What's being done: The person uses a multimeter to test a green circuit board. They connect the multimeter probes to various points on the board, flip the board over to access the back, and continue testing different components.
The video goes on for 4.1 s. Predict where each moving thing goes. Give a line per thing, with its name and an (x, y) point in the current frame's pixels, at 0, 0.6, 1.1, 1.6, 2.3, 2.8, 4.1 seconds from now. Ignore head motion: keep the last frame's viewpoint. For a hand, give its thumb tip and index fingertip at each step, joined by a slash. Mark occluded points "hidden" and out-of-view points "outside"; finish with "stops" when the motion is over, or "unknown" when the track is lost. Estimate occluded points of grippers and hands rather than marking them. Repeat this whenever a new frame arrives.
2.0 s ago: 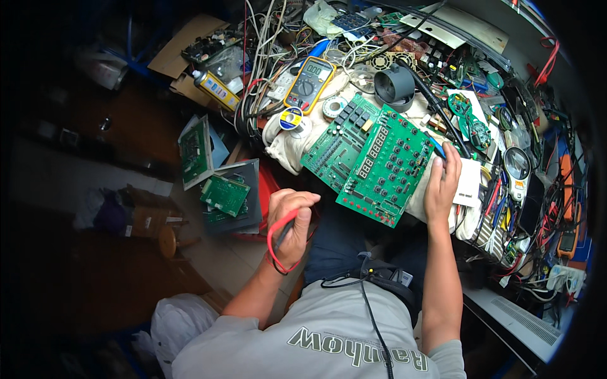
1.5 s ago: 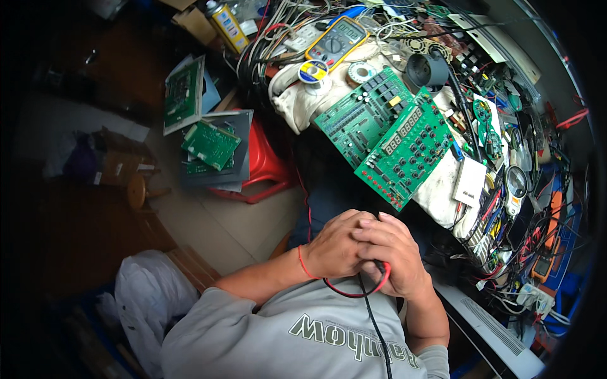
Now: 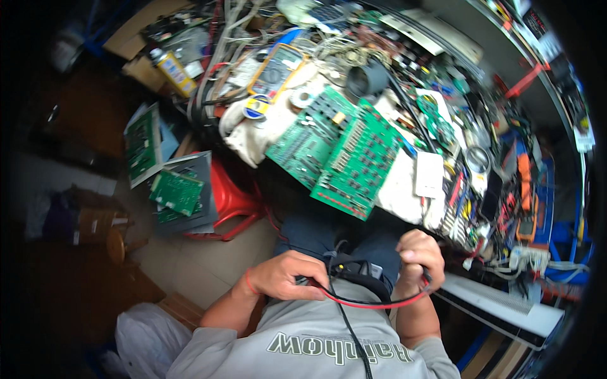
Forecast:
green circuit board with digit displays and buttons: (358, 161) (358, 161) (360, 160) (395, 167) (405, 179) (404, 177) (381, 165)
red multimeter probe with lead: (426, 282) (414, 277) (402, 276) (417, 268) (415, 256) (414, 252) (408, 254)
black multimeter probe with lead: (424, 275) (411, 272) (396, 275) (417, 259) (411, 252) (410, 248) (405, 248)
left hand: (323, 298)/(323, 291) (300, 213)/(300, 210) (299, 199)/(299, 187) (364, 223)/(371, 213) (387, 245)/(394, 233) (385, 243)/(391, 231) (343, 220)/(346, 210)
right hand: (405, 270)/(402, 254) (386, 269)/(391, 259) (376, 265)/(384, 261) (396, 248)/(402, 240) (393, 240)/(406, 230) (390, 237)/(402, 226) (383, 238)/(394, 225)

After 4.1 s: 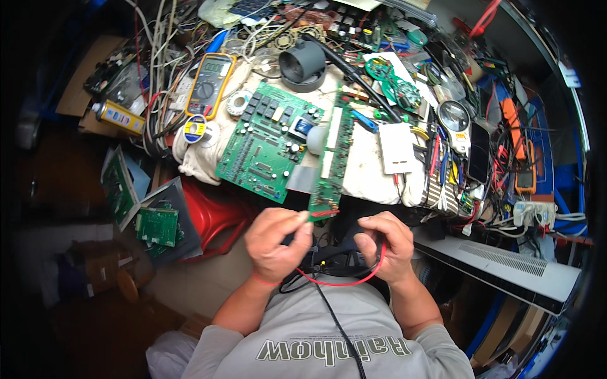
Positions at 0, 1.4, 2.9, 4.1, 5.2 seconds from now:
green circuit board with digit displays and buttons: (332, 154) (305, 154) (325, 166) stops
red multimeter probe with lead: (383, 248) (384, 265) (401, 269) (353, 250) (374, 146)
black multimeter probe with lead: (377, 242) (373, 256) (368, 242) (346, 277) (319, 76)
left hand: (305, 224)/(302, 214) (245, 204)/(244, 193) (296, 238)/(291, 220) (328, 243)/(342, 231) (341, 89)/(336, 87)
right hand: (351, 235)/(360, 220) (349, 264)/(364, 240) (386, 274)/(373, 246) (339, 267)/(337, 258) (368, 138)/(363, 129)

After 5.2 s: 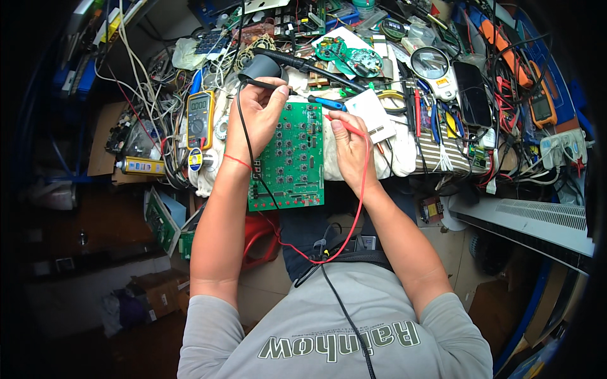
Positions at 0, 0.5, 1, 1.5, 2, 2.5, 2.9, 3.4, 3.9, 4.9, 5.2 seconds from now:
red multimeter probe with lead: (346, 125) (348, 126) (348, 125) (349, 126) (349, 125) (354, 125) (355, 124) (354, 125) (354, 124) (234, 251) (233, 246)
black multimeter probe with lead: (263, 84) (280, 92) (307, 101) (308, 108) (310, 110) (317, 112) (321, 113) (324, 112) (320, 112) (227, 253) (226, 249)
left hand: (285, 87)/(285, 86) (295, 97)/(293, 95) (318, 114)/(309, 107) (317, 119)/(309, 114) (319, 122)/(312, 117) (321, 122)/(316, 118) (323, 122)/(318, 117) (325, 122)/(320, 117) (323, 121)/(318, 117) (241, 232)/(236, 231) (239, 223)/(236, 226)
right hand: (334, 121)/(332, 113) (336, 122)/(336, 117) (334, 122)/(332, 124) (334, 121)/(333, 125) (335, 122)/(332, 125) (342, 120)/(337, 123) (343, 120)/(337, 123) (343, 120)/(337, 123) (342, 121)/(336, 124) (311, 152)/(312, 142) (315, 135)/(317, 130)

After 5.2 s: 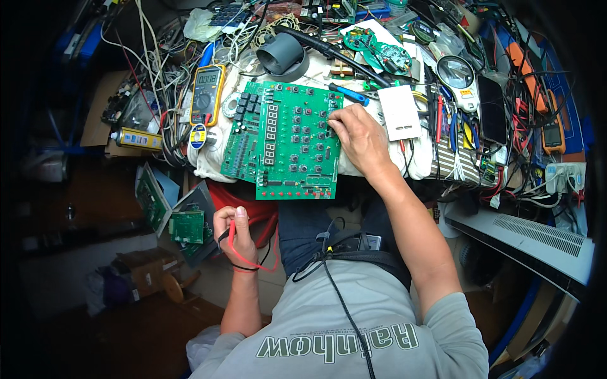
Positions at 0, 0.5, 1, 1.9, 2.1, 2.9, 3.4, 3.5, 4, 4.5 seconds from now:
red multimeter probe with lead: (231, 233) (247, 224) (253, 222) stops
black multimeter probe with lead: (224, 236) (239, 225) stops
left hand: (240, 209)/(237, 212) (253, 199)/(252, 202) (256, 198)/(255, 194) (255, 197)/(254, 194) unknown
right hand: (332, 125)/(335, 120) (333, 125)/(337, 121) (332, 126)/(336, 120) (344, 122)/(332, 116) (342, 122)/(333, 116) (344, 145)/(337, 115) stops

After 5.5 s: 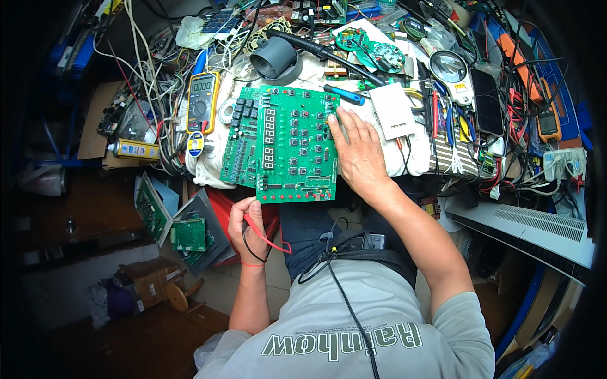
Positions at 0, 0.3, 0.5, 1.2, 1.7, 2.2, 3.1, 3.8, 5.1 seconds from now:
red multimeter probe with lead: (252, 225) (252, 224) (243, 226) (317, 227) (363, 126) stops
black multimeter probe with lead: (245, 228) (244, 228) (237, 233) (278, 238) (274, 109) (312, 66) (314, 94) (318, 104) (318, 107)
left hand: (256, 201)/(256, 200) (255, 202)/(254, 199) (245, 207)/(241, 202) (284, 208)/(285, 185) (266, 103)/(285, 94) (335, 75)/(327, 76) (329, 104)/(324, 97) (330, 114)/(325, 103) (330, 117)/(329, 108)
right hand: (343, 147)/(333, 118) (343, 145)/(335, 115) (335, 156)/(326, 126) (319, 237)/(311, 224) (367, 119)/(353, 110) (345, 119)/(345, 114) (343, 121)/(341, 115) stops

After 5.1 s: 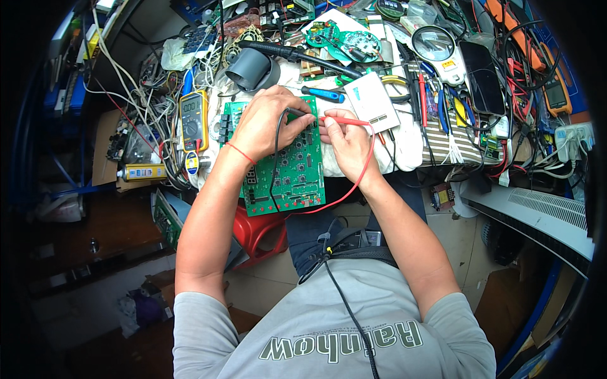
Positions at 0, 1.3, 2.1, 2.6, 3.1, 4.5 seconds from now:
black multimeter probe with lead: (296, 113) (299, 114) (304, 114) (304, 115) hidden (228, 236)

